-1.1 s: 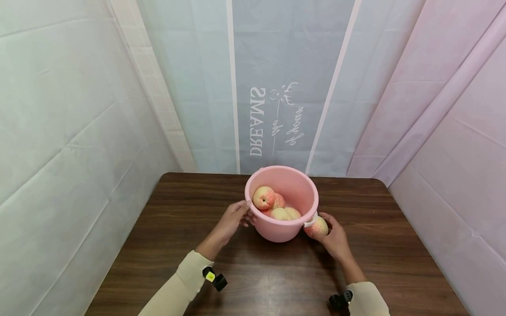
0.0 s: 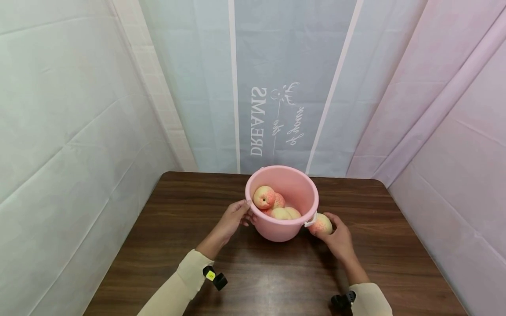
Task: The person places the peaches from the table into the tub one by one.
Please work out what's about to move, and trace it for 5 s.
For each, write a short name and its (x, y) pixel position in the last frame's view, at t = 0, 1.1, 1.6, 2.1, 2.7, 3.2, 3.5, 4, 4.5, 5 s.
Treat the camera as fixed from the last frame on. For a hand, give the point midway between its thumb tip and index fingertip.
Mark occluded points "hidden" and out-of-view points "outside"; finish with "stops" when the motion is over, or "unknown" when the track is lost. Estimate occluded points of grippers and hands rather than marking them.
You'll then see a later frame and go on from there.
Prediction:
yellow and pink peach: (320, 225) (331, 209) (332, 203) (332, 198) (332, 195) (328, 190) (325, 188) (319, 182) (309, 177) (294, 188)
right hand: (324, 223) (338, 208) (339, 202) (338, 196) (338, 193) (334, 188) (330, 186) (324, 180) (314, 174) (311, 178)

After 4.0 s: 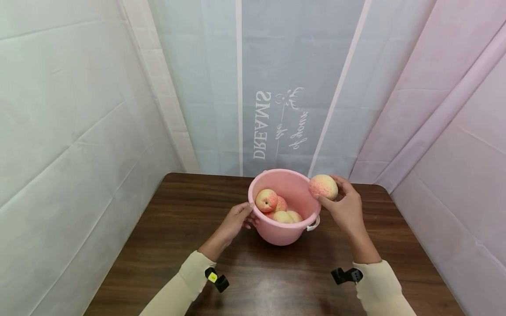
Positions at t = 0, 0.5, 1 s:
yellow and pink peach: (323, 188) (313, 183) (298, 194)
right hand: (328, 186) (318, 180) (315, 184)

